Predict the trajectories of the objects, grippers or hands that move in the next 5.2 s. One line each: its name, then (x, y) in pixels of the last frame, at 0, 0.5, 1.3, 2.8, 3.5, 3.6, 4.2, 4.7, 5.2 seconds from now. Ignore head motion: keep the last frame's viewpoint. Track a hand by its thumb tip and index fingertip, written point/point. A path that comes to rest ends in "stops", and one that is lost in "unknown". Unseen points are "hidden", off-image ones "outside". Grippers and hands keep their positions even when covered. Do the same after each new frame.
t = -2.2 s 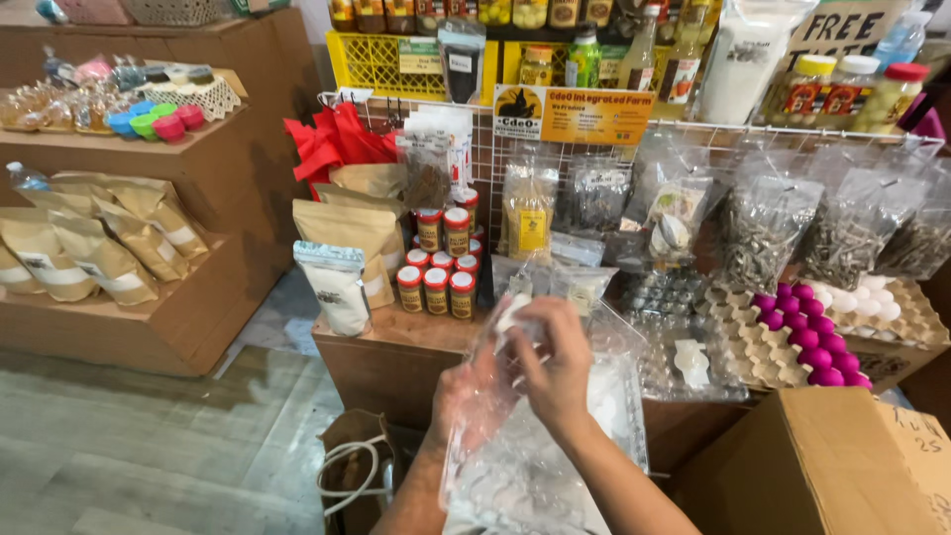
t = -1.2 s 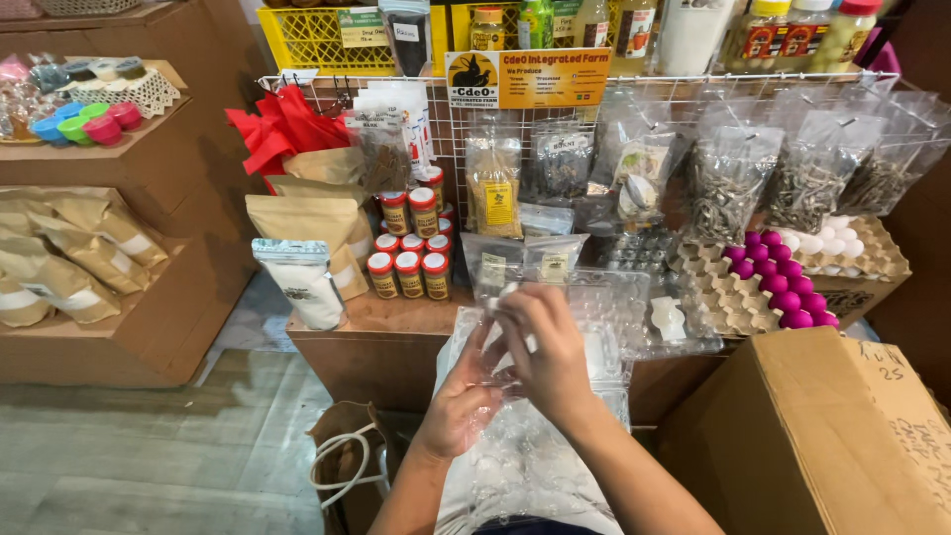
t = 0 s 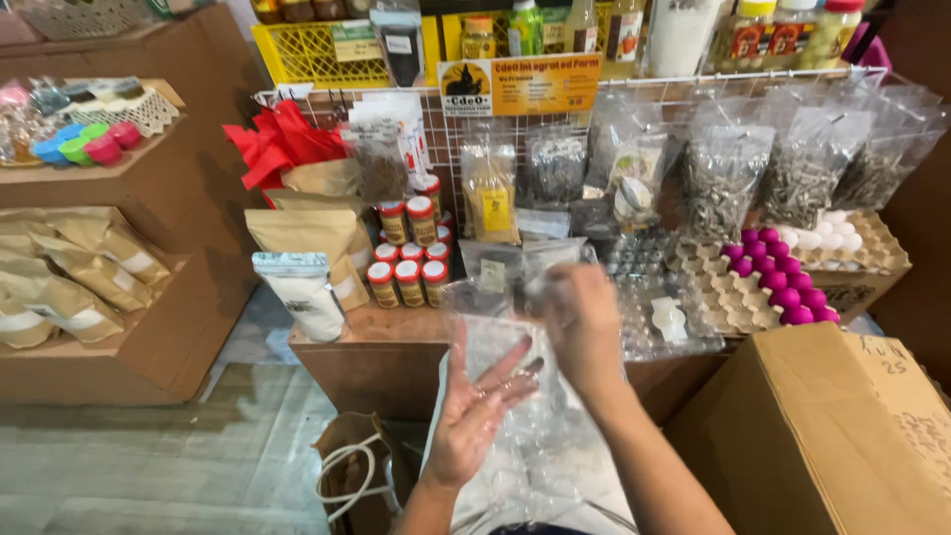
clear plastic egg tray: (513, 349) (520, 355) (540, 371) (538, 379) (504, 321) (513, 322) (540, 344) (531, 343) (546, 356)
small white wipe: (541, 288) (556, 286) (580, 281) (618, 355) (572, 375) (514, 406) (486, 397) (472, 349) (513, 348)
left hand: (500, 400)/(462, 333) (495, 403)/(461, 334) (493, 408)/(474, 342) (516, 410)/(471, 326) (448, 374)/(459, 321) (455, 373)/(463, 322) (452, 372)/(475, 328) (468, 376)/(490, 331) (481, 388)/(490, 341)
right hand: (541, 299)/(548, 300) (558, 285)/(557, 282) (591, 290)/(587, 283) (606, 356)/(610, 354) (580, 363)/(569, 373) (532, 414)/(528, 417) (494, 415)/(484, 405) (500, 375)/(491, 361) (526, 354)/(528, 396)

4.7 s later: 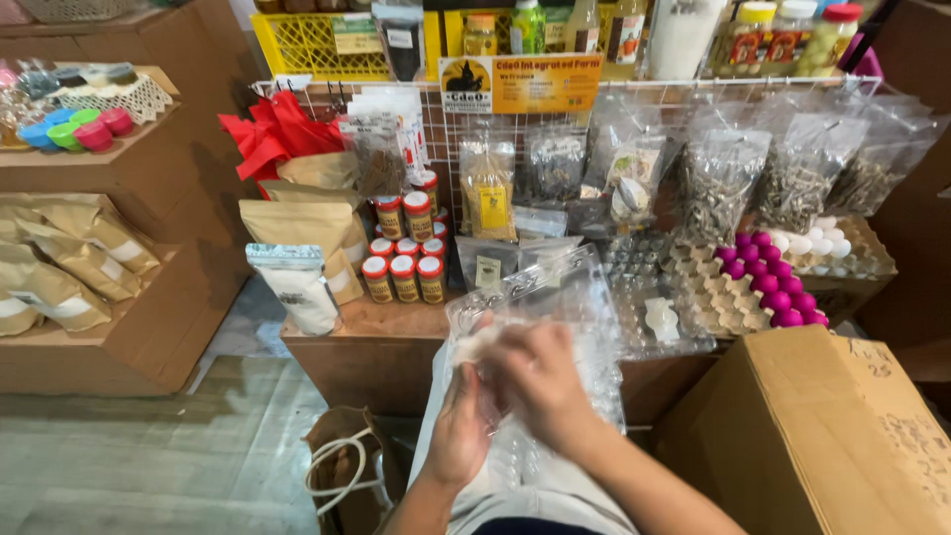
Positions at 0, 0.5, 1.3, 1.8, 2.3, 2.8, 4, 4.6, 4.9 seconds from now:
clear plastic egg tray: (532, 342) (547, 355) (543, 371) (510, 349) (500, 336) (469, 307) (506, 332) (483, 326) (463, 326)
small white wipe: (473, 346) (515, 346) (489, 350) (588, 330) (518, 357) (475, 380) (578, 294) (499, 336) (487, 379)
left hand: (468, 374)/(491, 329) (481, 385)/(491, 339) (473, 400)/(477, 360) (430, 378)/(441, 335) (434, 375)/(446, 349) (442, 363)/(475, 344) (433, 371)/(455, 327) (425, 369)/(438, 326) (455, 379)/(456, 339)
right hand: (500, 373)/(491, 359) (528, 352)/(529, 394) (513, 375)/(509, 352) (597, 351)/(594, 340) (555, 373)/(546, 402) (486, 394)/(490, 393) (594, 303)/(587, 296) (538, 342)/(519, 370) (494, 407)/(492, 386)

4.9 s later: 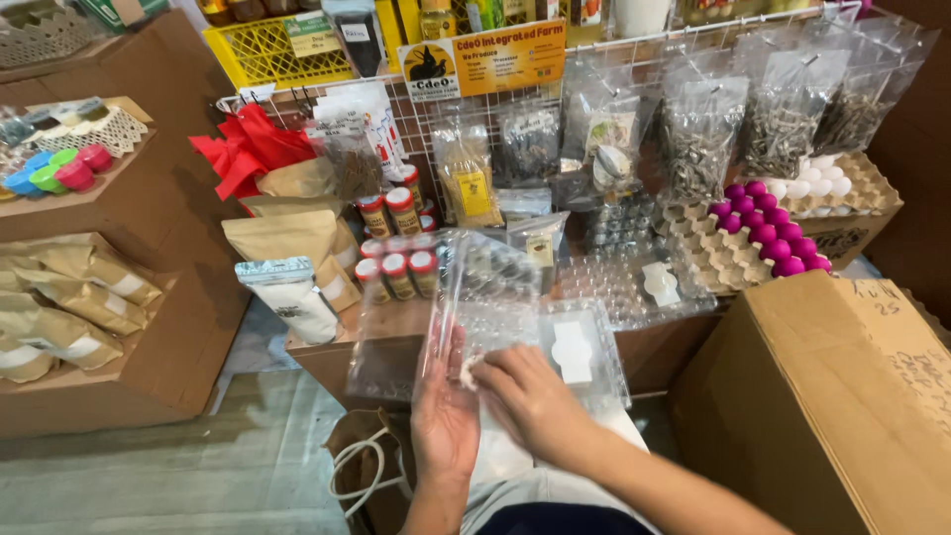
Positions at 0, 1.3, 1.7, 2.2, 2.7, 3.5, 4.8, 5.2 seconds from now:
clear plastic egg tray: (443, 320) (419, 309) (414, 316) (434, 320) (458, 318) (439, 320) (428, 332) (431, 314)
small white wipe: (470, 372) (486, 372) (494, 374) (448, 395) (514, 356) (556, 340) (481, 305) (487, 301)
left hand: (440, 374)/(439, 334) (412, 376)/(404, 335) (403, 374)/(397, 338) (406, 378)/(409, 340) (435, 380)/(429, 343) (424, 374)/(416, 338) (436, 380)/(428, 343) (436, 380)/(428, 342)
right hand: (480, 398)/(476, 377) (504, 389)/(496, 391) (513, 393)/(503, 392) (461, 440)/(443, 426) (526, 376)/(520, 378) (584, 358)/(574, 355) (488, 344)/(483, 315) (495, 326)/(489, 312)

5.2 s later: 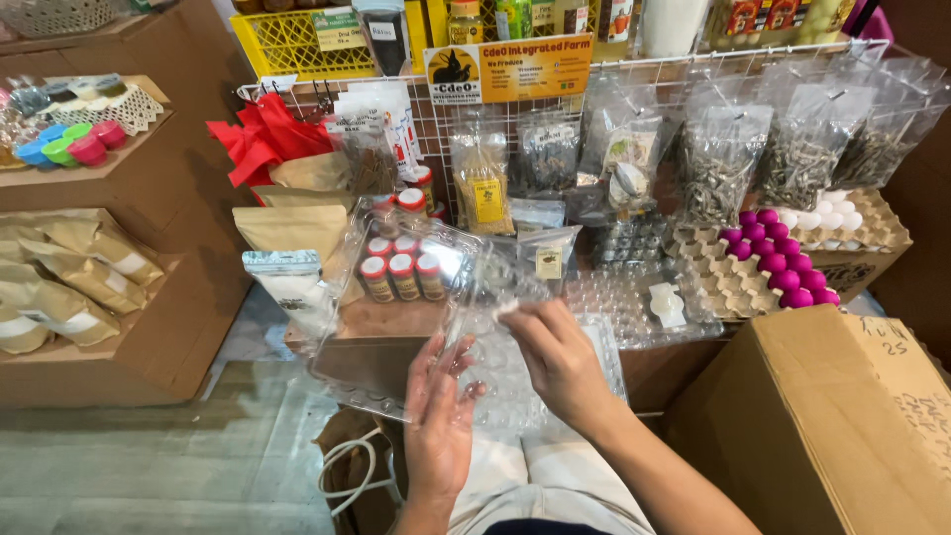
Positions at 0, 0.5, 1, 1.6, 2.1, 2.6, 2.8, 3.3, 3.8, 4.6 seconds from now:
clear plastic egg tray: (446, 320) (443, 330) (450, 324) (464, 328) (455, 334) (470, 321) (469, 323) (456, 318) (451, 333) (459, 333)
small white wipe: (505, 312) (523, 320) (532, 304) (549, 306) (596, 318) (504, 319) (508, 322) (517, 327) (525, 332) (551, 350)
left hand: (446, 388)/(440, 348) (438, 387)/(430, 347) (462, 392)/(460, 350) (463, 387)/(467, 345) (445, 386)/(440, 344) (471, 385)/(481, 348) (435, 379)/(479, 346) (430, 378)/(467, 339) (392, 380)/(430, 338) (391, 382)/(422, 343)
right hand: (512, 338)/(506, 323) (531, 344)/(527, 336) (537, 323)/(540, 305) (552, 327)/(556, 323) (612, 336)/(603, 329) (520, 317)/(511, 337) (471, 429)/(461, 429) (472, 417)/(451, 417) (541, 357)/(536, 362) (573, 367)/(552, 367)

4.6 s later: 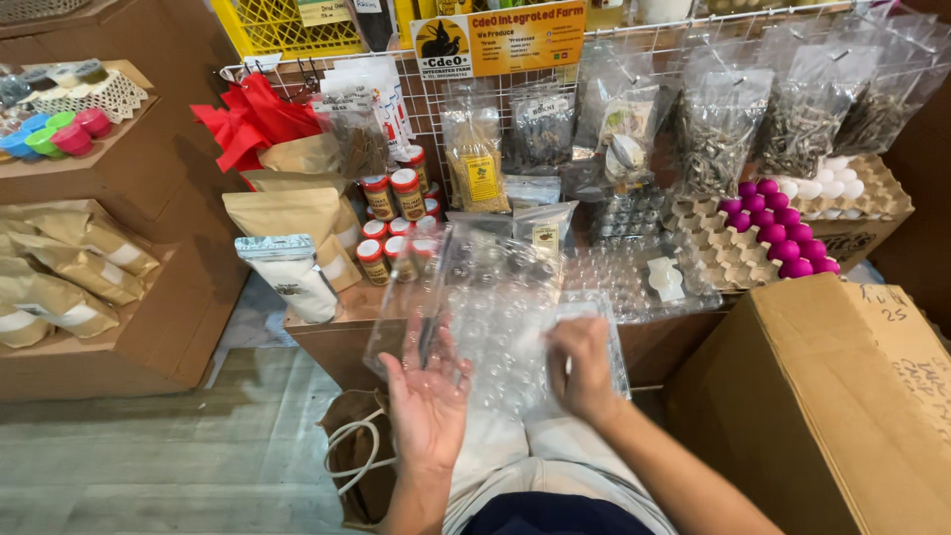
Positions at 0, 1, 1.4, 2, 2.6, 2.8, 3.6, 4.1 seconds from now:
clear plastic egg tray: (453, 312) (456, 311) (449, 312) (456, 303) (524, 317) (539, 350) (597, 312) (630, 271)
small white wipe: (547, 327) (453, 340) (487, 254) (506, 245) (607, 280) (596, 352) (633, 392) (664, 296)
left hand: (386, 363)/(416, 324) (395, 362)/(424, 323) (395, 362)/(434, 322) (393, 374)/(469, 328) (503, 386)/(510, 352) (521, 390)/(537, 354) (459, 373)/(441, 334) (473, 380)/(438, 350)
right hand: (569, 343)/(547, 343) (478, 360)/(470, 363) (511, 254)/(510, 257) (531, 261)/(520, 280) (623, 283)/(607, 291) (607, 346)/(591, 342) (624, 376)/(608, 341) (659, 286)/(650, 278)

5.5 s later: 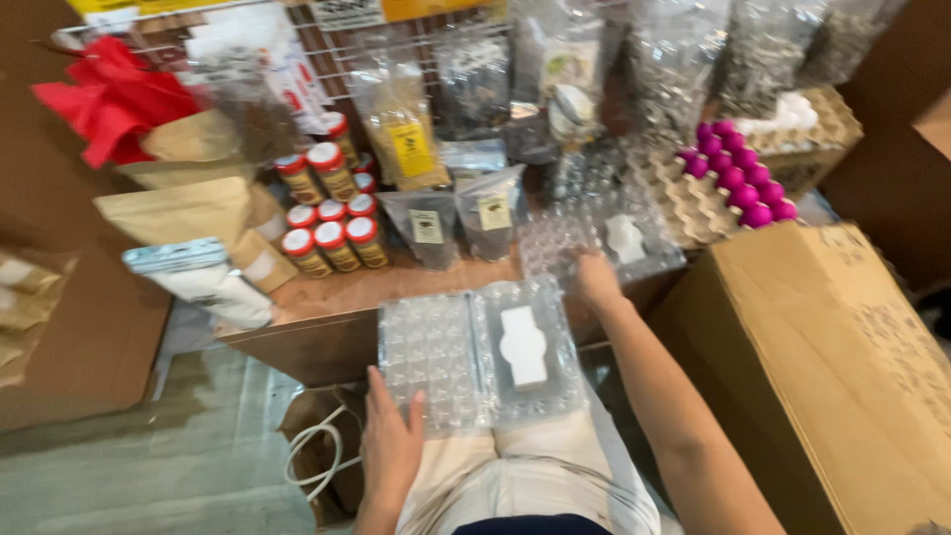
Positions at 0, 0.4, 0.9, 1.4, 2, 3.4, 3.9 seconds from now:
small white wipe: hidden (496, 262) (464, 344) (509, 296) (509, 304) hidden hidden
left hand: (420, 400)/(370, 374) (394, 404)/(381, 377) (397, 426)/(391, 395) (409, 402)/(383, 369) stops
right hand: (549, 277)/(546, 253) (508, 285)/(498, 244) (488, 361)/(479, 357) (523, 307)/(516, 304) (519, 318)/(511, 316) (499, 334)/(494, 330) (495, 373)/(500, 383)

